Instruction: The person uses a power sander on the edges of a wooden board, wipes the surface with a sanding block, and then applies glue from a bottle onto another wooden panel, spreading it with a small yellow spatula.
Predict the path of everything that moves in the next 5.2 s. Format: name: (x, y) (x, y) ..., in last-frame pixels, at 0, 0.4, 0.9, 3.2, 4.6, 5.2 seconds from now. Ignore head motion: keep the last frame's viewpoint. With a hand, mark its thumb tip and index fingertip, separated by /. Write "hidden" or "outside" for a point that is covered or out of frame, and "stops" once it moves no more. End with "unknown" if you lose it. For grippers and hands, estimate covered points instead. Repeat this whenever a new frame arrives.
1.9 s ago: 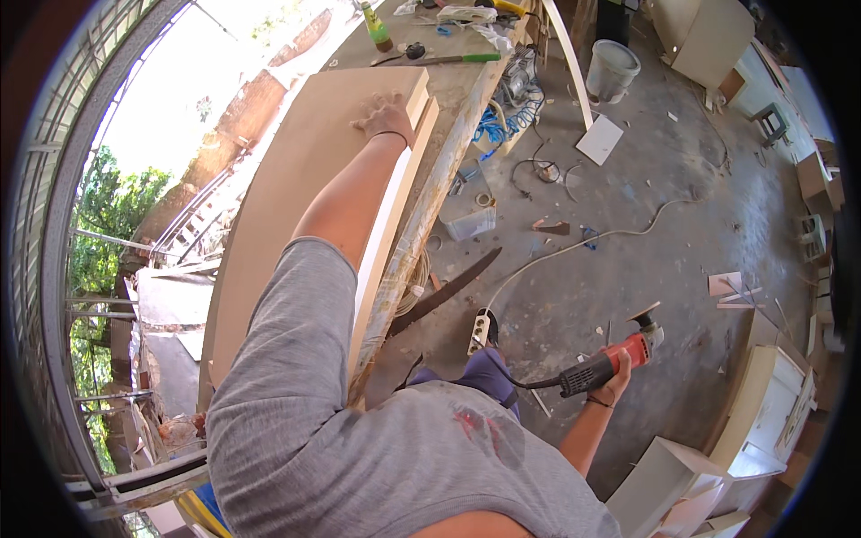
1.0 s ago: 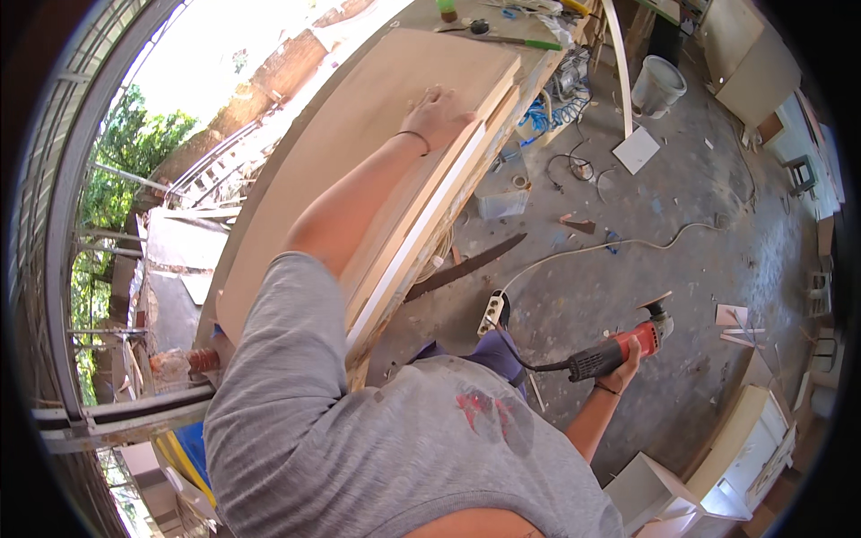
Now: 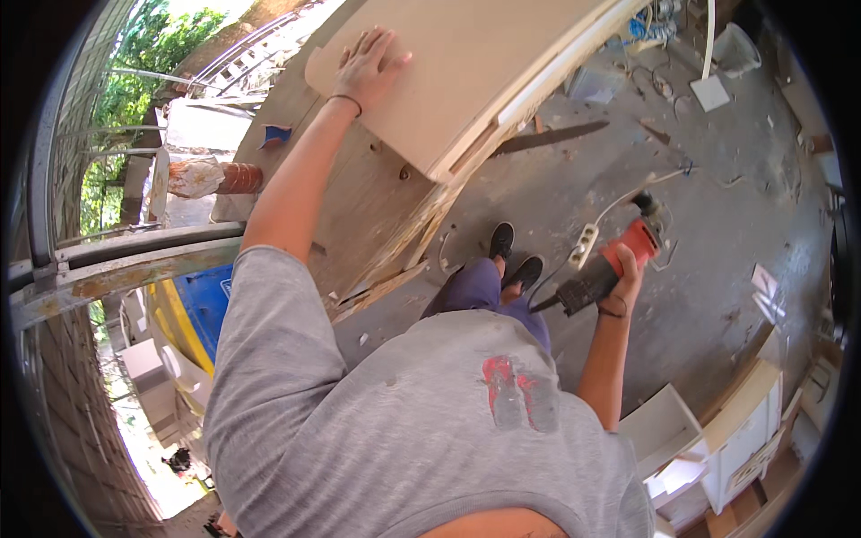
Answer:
red and black power sander: (616, 261) (533, 277) (449, 258) (444, 250) (466, 227) (493, 198)
left hand: (408, 59)/(390, 31) (416, 49)/(400, 22) (423, 44)/(404, 17) (413, 40)/(397, 15) (406, 48)/(392, 24) (401, 56)/(389, 30)
right hand: (625, 248)/(621, 241) (532, 267)/(539, 257) (438, 254)/(458, 236) (431, 248)/(452, 231) (462, 217)/(465, 212) (491, 186)/(491, 185)

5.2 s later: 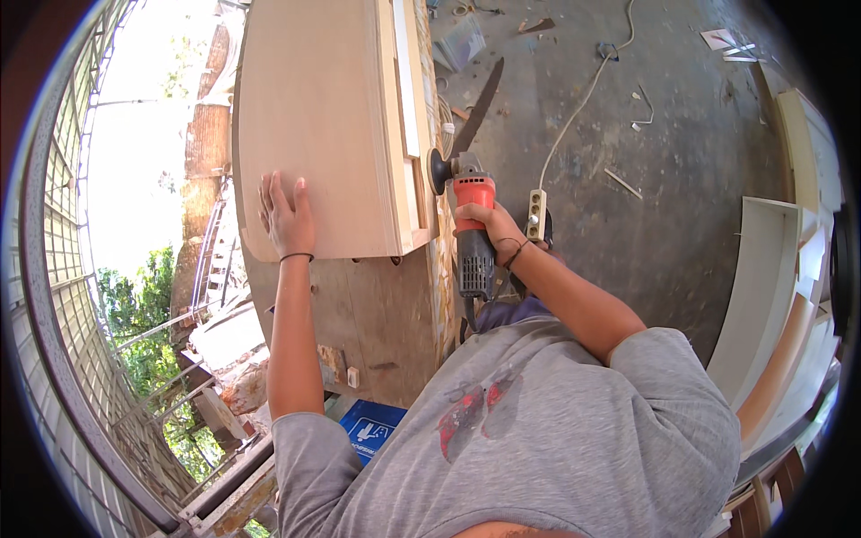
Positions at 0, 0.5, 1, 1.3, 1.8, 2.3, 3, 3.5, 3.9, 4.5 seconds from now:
red and black power sander: (472, 215) (469, 175) (467, 145) (464, 124) (460, 89) (455, 54) (448, 27) (450, 27) (450, 13) outside
left hand: (301, 183)/(275, 172) (301, 192)/(276, 180) (302, 199)/(277, 184) (303, 202)/(278, 187) (307, 210)/(280, 194) (310, 213)/(281, 199) (309, 202)/(280, 191) (307, 109)/(281, 100) stops
right hand: (461, 209)/(462, 206) (456, 168)/(458, 169) (454, 139)/(455, 143) (452, 116)/(452, 125) (448, 80)/(449, 89) (444, 45)/(446, 55) (438, 18)/(440, 28) (439, 19)/(440, 30) (438, 5)/(439, 17) outside

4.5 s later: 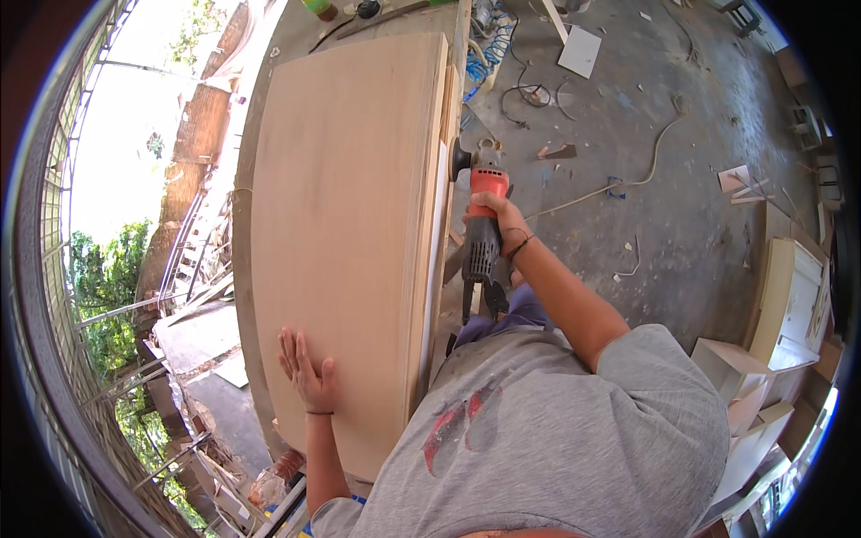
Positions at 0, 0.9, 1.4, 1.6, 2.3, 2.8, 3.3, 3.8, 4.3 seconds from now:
red and black power sander: (486, 204) (492, 133) (487, 177) (485, 209) (472, 295) (467, 333) (457, 383) (506, 398) (607, 353)
left hand: (328, 358)/(299, 333) (330, 370)/(298, 344) (328, 364)/(297, 338) (328, 357)/(296, 331) (324, 338)/(294, 314) (320, 329)/(289, 305) (315, 309)/(282, 282) (329, 308)/(303, 284) (321, 399)/(294, 385)
right hand: (477, 197)/(473, 203) (483, 121)/(480, 130) (480, 167)/(476, 175) (477, 197)/(474, 201) (463, 288)/(465, 277) (459, 332)/(459, 317) (448, 384)/(450, 366) (505, 399)/(499, 387) (619, 345)/(599, 337)

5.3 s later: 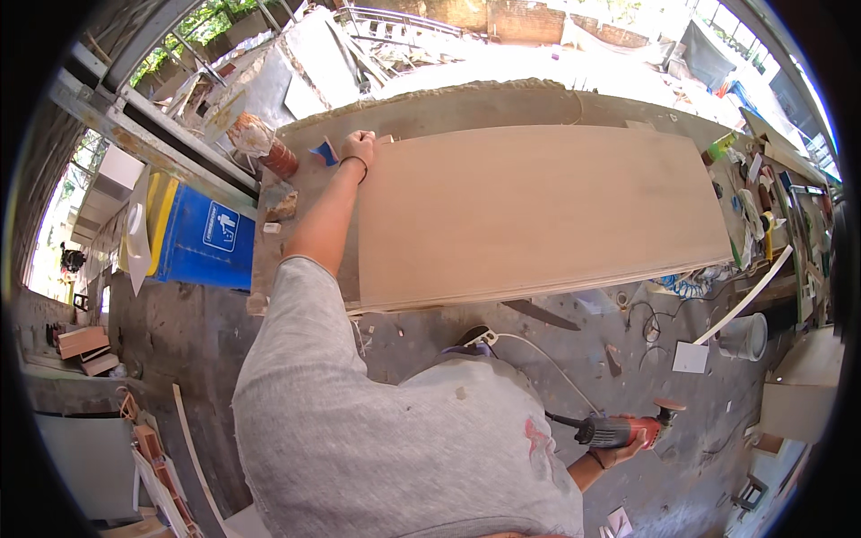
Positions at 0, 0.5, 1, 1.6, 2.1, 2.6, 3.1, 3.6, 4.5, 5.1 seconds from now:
red and black power sander: (628, 430) (625, 434) (636, 416) (659, 443) (698, 428) (742, 338) (733, 295) (740, 229) (719, 196) (732, 201)
long wooden board cabinet: (538, 213) (538, 213) (538, 213) (538, 213) (538, 213) (538, 213) (538, 213) (538, 213) (538, 213) (565, 196)
left hand: (378, 133)/(377, 136) (391, 127)/(387, 130) (564, 335)/(571, 312) (621, 449)/(610, 431) (671, 439)/(656, 426) (718, 379)/(710, 352) (719, 340)/(705, 308) (746, 269)/(729, 251) (668, 268)/(641, 274) (629, 286)/(606, 285)
right hand: (644, 431)/(634, 417) (643, 433)/(634, 420) (652, 415)/(644, 404) (667, 441)/(671, 435) (703, 429)/(698, 415) (755, 336)/(739, 321) (740, 288)/(727, 289) (737, 226)/(731, 232) (717, 194)/(714, 197) (724, 209)/(729, 201)

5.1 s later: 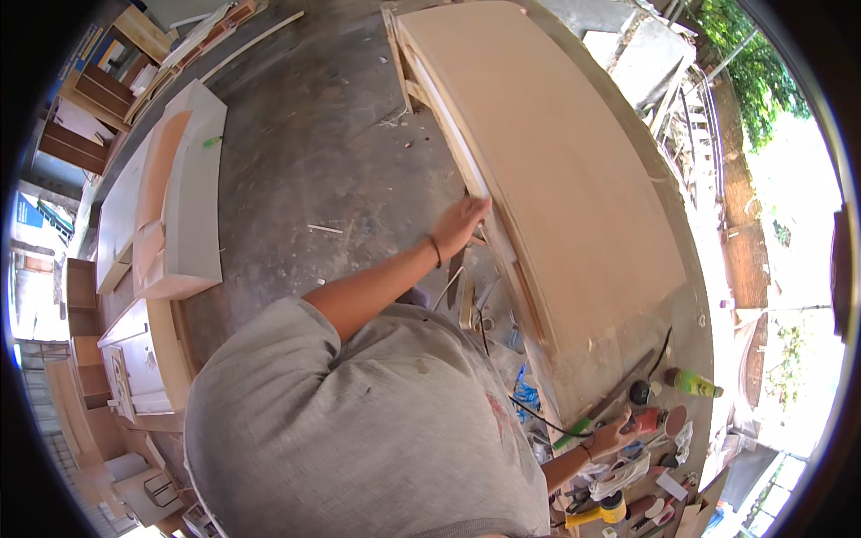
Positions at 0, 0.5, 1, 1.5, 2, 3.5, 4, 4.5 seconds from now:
long wooden board cabinet: (565, 182) (564, 145) (543, 119) (516, 68) stops
blue sanding block: hidden (514, 10) (514, 10) (514, 10) (546, 37) (459, 25) (526, 20) (546, 27)
left hand: (487, 203)/(485, 205) (503, 110)/(463, 92) (489, 121)/(465, 95) (318, 219)/(311, 225) (350, 198)/(348, 208) (384, 58)/(389, 67) (435, 30)/(453, 32) (433, 17)/(457, 38)
right hand: (627, 410)/(637, 424) (610, 334)/(629, 349) (614, 356)/(628, 369) (578, 65)/(592, 58) (538, 30)/(540, 30) (459, 34)/(460, 27) (516, 27)/(525, 22) (520, 39)/(529, 33)

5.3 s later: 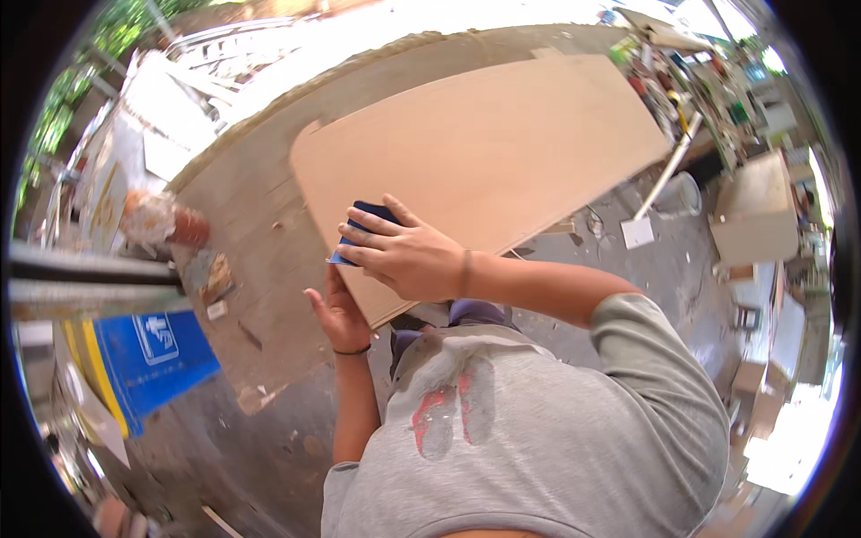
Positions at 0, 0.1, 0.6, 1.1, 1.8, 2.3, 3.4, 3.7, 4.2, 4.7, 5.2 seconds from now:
blue sanding block: (363, 233) (374, 235) (547, 131) (496, 82) (630, 87) (663, 111) (527, 123) (657, 72) (683, 156) (684, 169) (415, 127)
left hand: (303, 292)/(336, 254) (303, 286)/(332, 252) (340, 278)/(328, 251) (333, 286)/(322, 267) (403, 216)/(355, 204) unknown
right hand: (377, 284)/(346, 268) (387, 260)/(366, 240) (537, 170)/(529, 141) (499, 95)/(491, 89) (597, 80)/(594, 74) (639, 102)/(635, 97) (555, 138)/(543, 126) (594, 78)/(593, 60) (656, 141)/(653, 135) (669, 152)/(669, 149) (424, 158)/(412, 146)

